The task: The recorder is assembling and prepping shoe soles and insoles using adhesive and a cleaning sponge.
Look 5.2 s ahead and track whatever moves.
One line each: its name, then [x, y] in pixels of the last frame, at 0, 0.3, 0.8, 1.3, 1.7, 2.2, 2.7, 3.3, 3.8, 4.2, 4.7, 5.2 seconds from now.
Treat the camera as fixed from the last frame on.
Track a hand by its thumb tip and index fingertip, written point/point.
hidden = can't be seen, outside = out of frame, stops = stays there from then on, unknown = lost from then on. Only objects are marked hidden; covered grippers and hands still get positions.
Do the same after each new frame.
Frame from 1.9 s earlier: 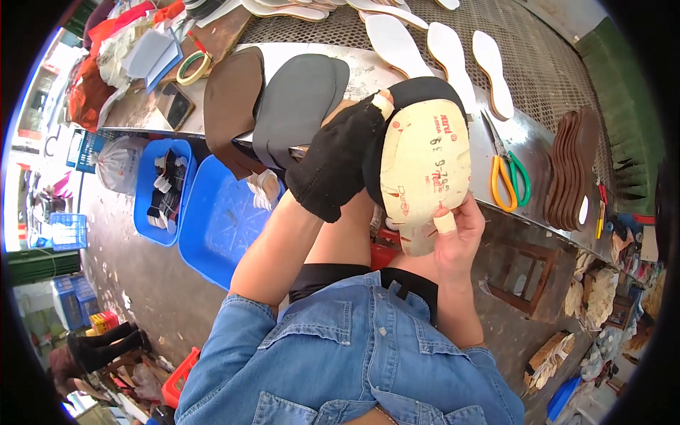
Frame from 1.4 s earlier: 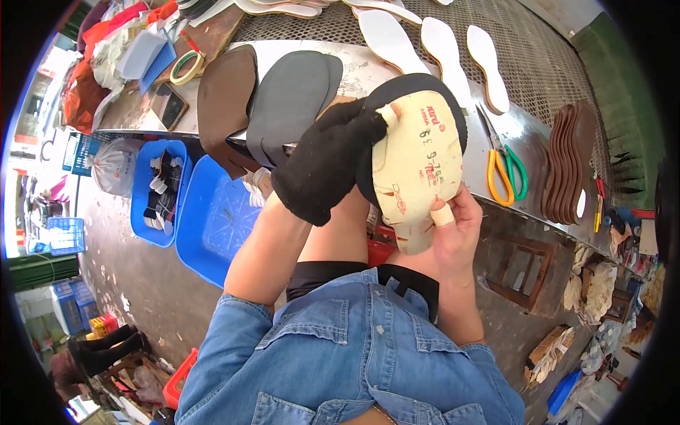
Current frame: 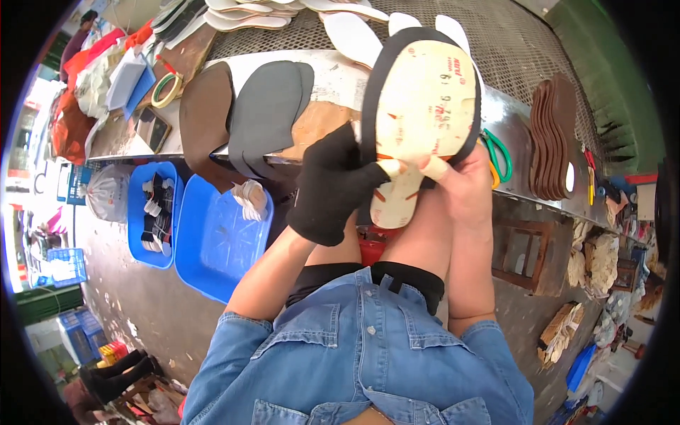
cream printed insole board: [419, 125] [423, 136] [421, 133] [405, 136] [416, 137] [371, 135] [384, 137] [376, 143] [385, 147] [400, 158] [406, 179] [400, 185]
brown leather cover with dark backing: [374, 112] [390, 108] [394, 115] [374, 89] [389, 97] [403, 119] [422, 114] [417, 131] [426, 128] [420, 171] [431, 193] [428, 207]
left hand: [391, 162]/[384, 140] [387, 174]/[381, 160] [393, 172]/[384, 160] [374, 123]/[381, 100] [365, 138]/[372, 134] [332, 112]/[297, 67] [379, 151]/[369, 145] [373, 153]/[371, 124] [377, 149]/[377, 122] [390, 163]/[382, 106] [399, 187]/[402, 123] [368, 191]/[403, 137]
right hand: [425, 159]/[421, 129] [438, 152]/[428, 123] [435, 143]/[426, 117] [415, 155]/[406, 135] [421, 148]/[412, 132] [425, 181]/[422, 162] [451, 144]/[460, 131] [453, 166]/[439, 176] [402, 153]/[398, 156] [424, 150]/[417, 123] [502, 138]/[510, 122] [492, 137]/[491, 114]

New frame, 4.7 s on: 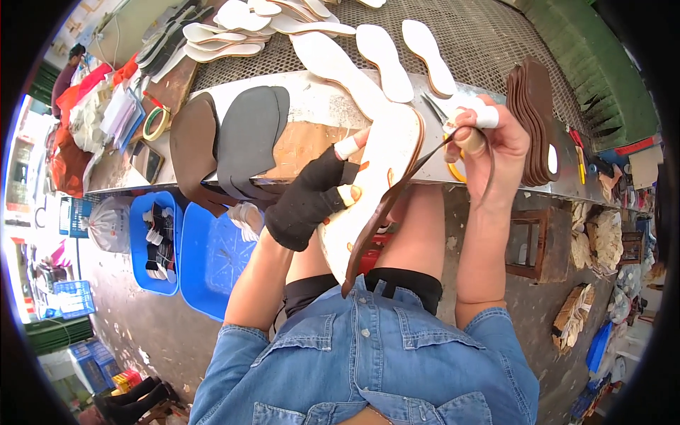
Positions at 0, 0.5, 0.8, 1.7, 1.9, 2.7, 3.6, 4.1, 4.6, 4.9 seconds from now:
cream printed insole board: [372, 186] [367, 193] [378, 130] [334, 133] [342, 135] [344, 143] [348, 149] [356, 149] [358, 164] [355, 168]
brown leather cover with dark backing: [393, 197] [391, 210] [400, 149] [354, 102] [374, 111] [378, 129] [361, 206] stops
left hand: [363, 195]/[366, 133] [336, 201]/[366, 147] [354, 174]/[354, 130] [332, 147]/[335, 120] [341, 160]/[340, 121] [339, 184]/[341, 138] [333, 147]/[346, 147] [345, 160]/[350, 142] [340, 167]/[351, 141] [351, 167]/[353, 147]
right hand: [454, 134]/[460, 116] [441, 134]/[439, 112] [446, 121]/[450, 109] [405, 163]/[411, 144] [386, 171]/[388, 158] [376, 178]/[385, 155] [360, 177]/[359, 169] [377, 154]/[386, 155] [375, 155]/[374, 141] [375, 166]/[387, 161]

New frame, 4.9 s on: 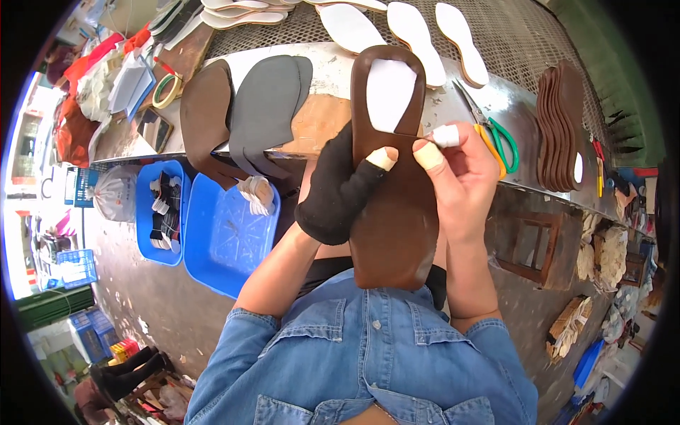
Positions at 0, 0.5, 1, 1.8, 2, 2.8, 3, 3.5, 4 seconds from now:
cream printed insole board: [391, 149] [378, 201] [323, 192] [321, 214] [316, 209] [368, 173] [372, 172] [379, 181] [375, 165]
brown leather cover with dark backing: [393, 186] [344, 239] [296, 206] [298, 221] [298, 212] [362, 162] [370, 157] [380, 166] [373, 151]
left hand: [388, 146]/[388, 125] [391, 205]/[386, 181] [386, 155]/[398, 131] [377, 199]/[378, 149] [393, 219]/[372, 149] [358, 244]/[396, 195] [360, 174]/[366, 147] [362, 155]/[366, 167] [363, 144]/[367, 144]
right hand: [414, 149]/[427, 145] [418, 134]/[415, 145] [414, 133]/[402, 147] [400, 154]/[393, 165] [419, 152]/[402, 163] [390, 176]/[384, 151] [393, 173]/[398, 150] [381, 179]/[396, 130] [384, 157]/[393, 136]

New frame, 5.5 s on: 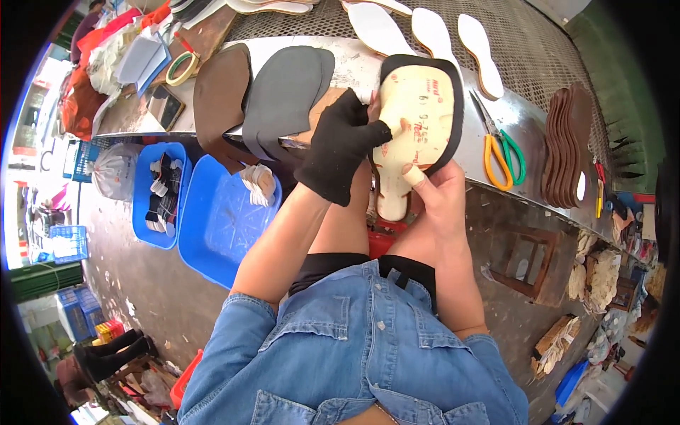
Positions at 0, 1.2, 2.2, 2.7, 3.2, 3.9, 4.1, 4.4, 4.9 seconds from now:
cream printed insole board: [412, 133] [389, 104] [414, 117] [416, 123] [420, 133] [411, 145] [409, 130] [410, 150] [398, 137]
brown leather cover with dark backing: [454, 122] [433, 96] [446, 103] [432, 135] [431, 149] [426, 104] [436, 140] [439, 135] [422, 141]
left hand: [393, 123]/[377, 112] [380, 97]/[381, 80] [410, 154]/[396, 106] [411, 150]/[385, 77] [416, 167]/[399, 101] [412, 168]/[391, 128] [406, 146]/[383, 136] [400, 141]/[395, 141] [378, 107]/[393, 100]
right hand: [419, 166]/[411, 146] [425, 142]/[434, 139] [416, 135]/[423, 139] [463, 142]/[473, 128] [460, 155]/[473, 146] [443, 165]/[450, 157] [460, 151]/[468, 147] [422, 146]/[420, 144] [399, 183]/[404, 163]

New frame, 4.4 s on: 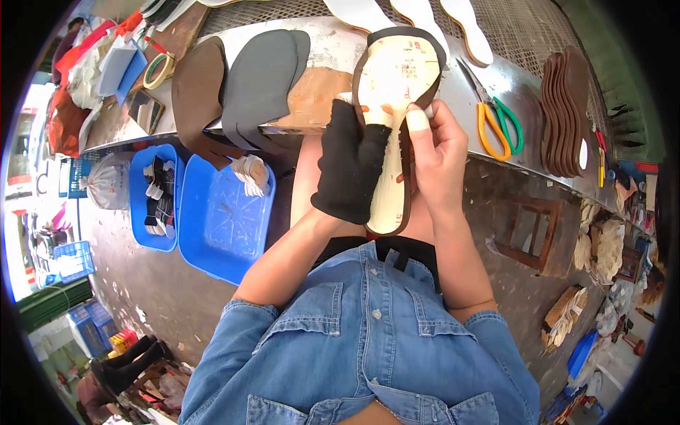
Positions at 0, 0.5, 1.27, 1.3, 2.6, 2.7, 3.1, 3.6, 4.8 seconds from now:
cream printed insole board: [393, 122] [378, 109] [390, 110] [388, 110] [411, 103] [413, 101] [518, 80] [578, 111] hidden
brown leather cover with dark backing: [423, 103] [406, 109] [421, 122] [418, 128] [416, 91] [417, 86] [539, 73] [584, 100] [598, 151]
stack of brown covered insoles: [564, 113] [564, 113] [564, 113] [564, 113] [564, 113] [564, 113] [564, 113] [564, 113] [599, 149]
left hand: [380, 113]/[376, 114] [352, 79]/[370, 71] [375, 99]/[379, 85] [372, 99]/[377, 84] [426, 133]/[383, 71] [430, 125]/[388, 68] [348, 74]/[353, 58] [432, 128]/[437, 117] [572, 169]/[572, 160]
right hand: [405, 116]/[403, 115] [384, 159]/[389, 137] [428, 94]/[416, 104] [420, 96]/[414, 106] [421, 170]/[429, 132] [426, 178]/[435, 137] [518, 156]/[540, 132] [590, 145]/[596, 141] [616, 191]/[613, 183]

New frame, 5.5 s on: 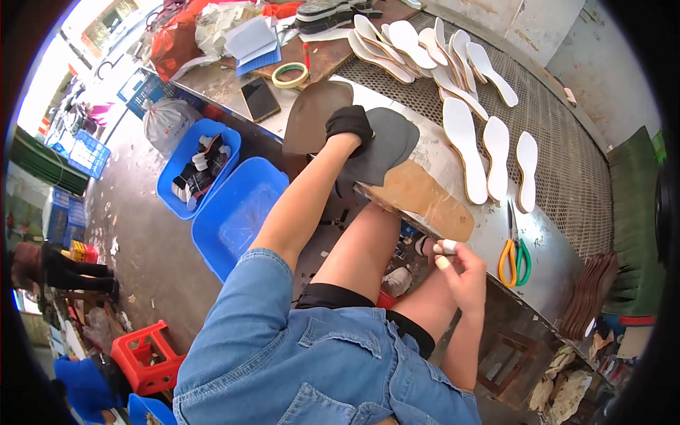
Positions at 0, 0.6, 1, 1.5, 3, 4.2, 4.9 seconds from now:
dark grey leather cover: [380, 143] [382, 149] [412, 147] [480, 201] [457, 217] [444, 218] [464, 210]
white insole: [497, 157] [497, 157] [497, 157] [497, 157] [497, 157] [497, 157] [519, 167]
white insole: [465, 148] [465, 148] [465, 148] [465, 148] [465, 148] [465, 148] [504, 157]
left hand: [371, 134]/[357, 121] [370, 133]/[359, 121] [398, 141]/[389, 129] [457, 239]/[461, 223] [438, 220]/[442, 203] [433, 210]/[437, 209] [466, 191]/[463, 193]
right hand: [442, 259]/[444, 246] [413, 209]/[412, 203] [442, 189]/[449, 170] [465, 230]/[474, 224] [458, 231]/[460, 220] [506, 174]/[516, 172] [516, 172]/[519, 165]

